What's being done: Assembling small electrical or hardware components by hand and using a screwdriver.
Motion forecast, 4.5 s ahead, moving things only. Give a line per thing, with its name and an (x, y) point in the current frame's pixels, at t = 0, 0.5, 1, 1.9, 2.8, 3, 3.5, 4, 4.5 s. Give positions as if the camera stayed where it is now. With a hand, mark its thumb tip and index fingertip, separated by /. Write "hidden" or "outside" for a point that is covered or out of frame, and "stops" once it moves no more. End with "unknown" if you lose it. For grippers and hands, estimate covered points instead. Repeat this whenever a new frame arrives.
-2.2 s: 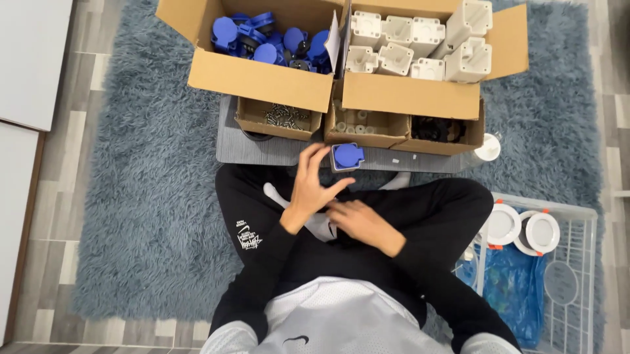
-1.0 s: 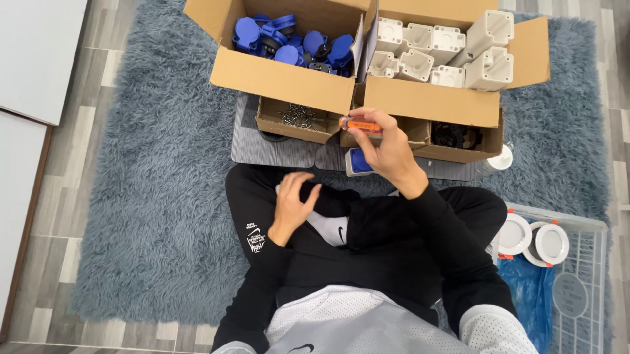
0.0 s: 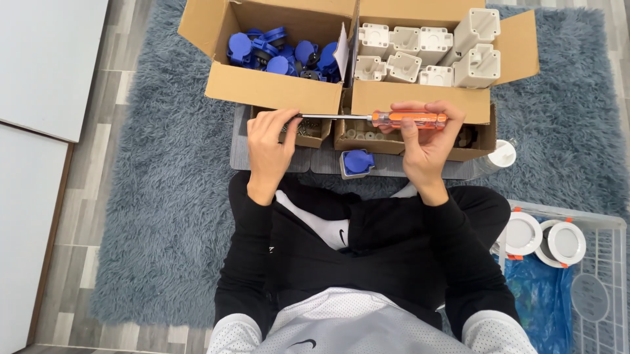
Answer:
orange-handled screwdriver: (375, 118) (380, 124) (377, 126) (404, 109) (388, 118) stops
small metal screw: (298, 115) (293, 127) (291, 129) (357, 141) hidden hidden hidden hidden hidden
left hand: (300, 116)/(301, 110) (288, 127)/(283, 124) (287, 130)/(282, 128) (362, 170)/(351, 152) (361, 174)/(354, 155) stops
right hand: (404, 117)/(426, 109) (423, 120)/(441, 110) (414, 123)/(440, 107) (414, 100)/(444, 70) (383, 121)/(400, 78) (373, 108)/(398, 71) (376, 125)/(382, 85) (404, 125)/(384, 71) (357, 108)/(390, 72)

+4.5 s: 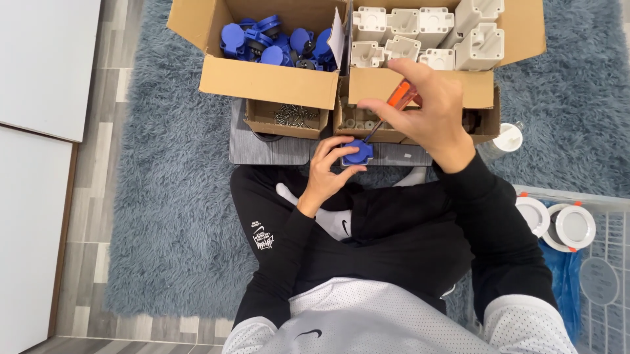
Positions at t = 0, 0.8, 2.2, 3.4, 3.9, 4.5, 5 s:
right hand: (361, 100)/(394, 60) (353, 97)/(386, 55) (363, 116)/(370, 77) (392, 120)/(373, 71) (363, 108)/(381, 72) (380, 115)/(383, 69) (396, 103)/(429, 74)

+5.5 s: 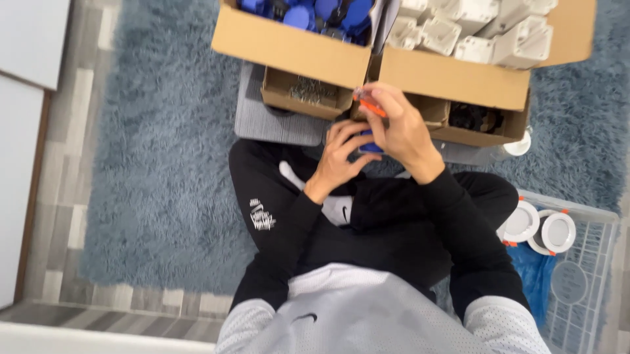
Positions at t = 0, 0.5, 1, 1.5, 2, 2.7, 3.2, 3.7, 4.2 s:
orange-handled screwdriver: (362, 99) (410, 116) (429, 133) (431, 139) (446, 153) (447, 129) (420, 137) (422, 135) (423, 129)
small metal screw: hidden (337, 92) (340, 110) (340, 120) (359, 150) (380, 143) (380, 149) (379, 151) hidden
left hand: (381, 156)/(378, 136) (358, 145)/(347, 128) (334, 112)/(334, 98) (336, 123)/(338, 115) (345, 154)/(351, 148) (370, 156)/(370, 134) (374, 156)/(371, 138) stops
right hand: (358, 107)/(372, 88) (426, 126)/(466, 115) (459, 144)/(498, 134) (473, 148)/(508, 134) (471, 166)/(518, 146) (461, 130)/(515, 100) (427, 143)/(458, 107) (438, 147)/(447, 92) (398, 116)/(448, 90)

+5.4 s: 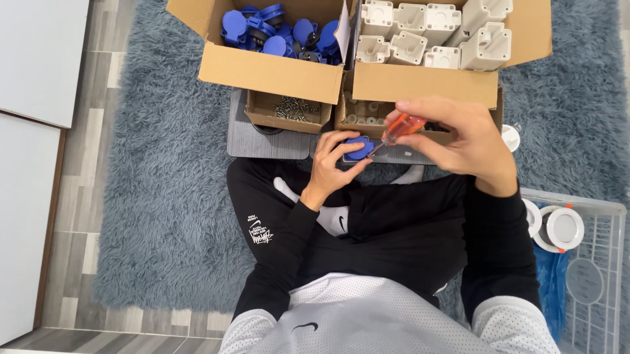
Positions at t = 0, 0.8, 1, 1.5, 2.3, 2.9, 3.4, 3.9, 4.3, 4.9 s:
right hand: (392, 142)/(393, 109) (411, 147)/(401, 97) (386, 131)/(406, 92) (421, 150)/(395, 107) (411, 149)/(393, 108) (408, 145)/(393, 99) (371, 121)/(402, 90) (391, 135)/(395, 106) (382, 125)/(397, 89) (380, 127)/(402, 95)

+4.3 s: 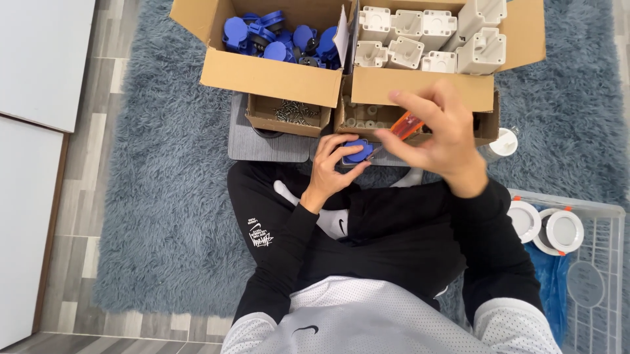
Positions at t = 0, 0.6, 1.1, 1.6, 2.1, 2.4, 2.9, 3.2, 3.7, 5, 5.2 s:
orange-handled screwdriver: (398, 131) (400, 128) (398, 136) (398, 134) (398, 133) (415, 129) (336, 115) (338, 113) (388, 121) (416, 170) (417, 176)
small metal screw: hidden hidden hidden hidden hidden hidden hidden hidden (306, 117) (329, 166) (330, 164)
left hand: (369, 161)/(364, 147) (368, 163)/(362, 147) (367, 163)/(361, 148) (368, 161)/(362, 147) (367, 160)/(362, 146) (367, 161)/(361, 147) (370, 159)/(361, 150) (372, 161)/(365, 149) (310, 133)/(288, 116) (326, 168)/(320, 163) (325, 166)/(320, 161)
right hand: (378, 127)/(392, 92) (376, 129)/(397, 97) (410, 150)/(397, 98) (370, 131)/(400, 97) (387, 132)/(397, 95) (412, 124)/(444, 80) (334, 124)/(347, 101) (338, 118)/(354, 96) (419, 122)/(447, 108) (456, 175)/(486, 160) (448, 187)/(485, 177)

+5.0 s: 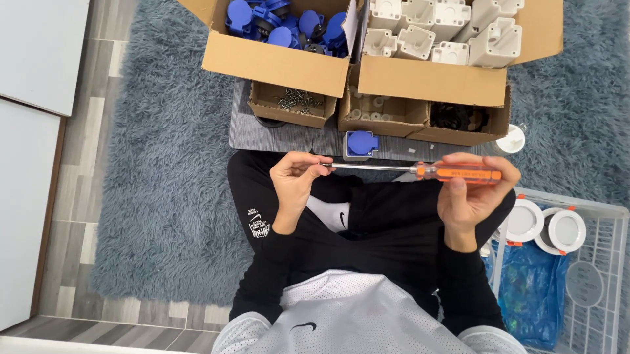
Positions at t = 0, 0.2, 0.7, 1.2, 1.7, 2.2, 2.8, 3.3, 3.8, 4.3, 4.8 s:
orange-handled screwdriver: (417, 170) (418, 177) (417, 182) (432, 194) (399, 177) (309, 157) (322, 131) (345, 123) (353, 131) (356, 131) (357, 126)
small metal screw: (327, 164) (328, 163) (327, 166) (343, 188) hidden hidden (356, 147) (363, 154) (360, 156) stops
left hand: (324, 165)/(318, 160) (323, 163)/(318, 158) (323, 168)/(319, 165) (344, 197)/(340, 190) (385, 198)/(381, 167) (331, 167)/(299, 133) (337, 140)/(298, 109) (354, 126)/(353, 99) (345, 129)/(366, 96) (373, 142)/(370, 101) (367, 131)/(372, 97)
right hand: (459, 177)/(492, 163) (450, 190)/(490, 181) (445, 197)/(485, 189) (461, 210)/(521, 183) (391, 187)/(418, 157) (360, 164)/(373, 139) (353, 155)/(364, 139) (352, 156)/(363, 141) stops

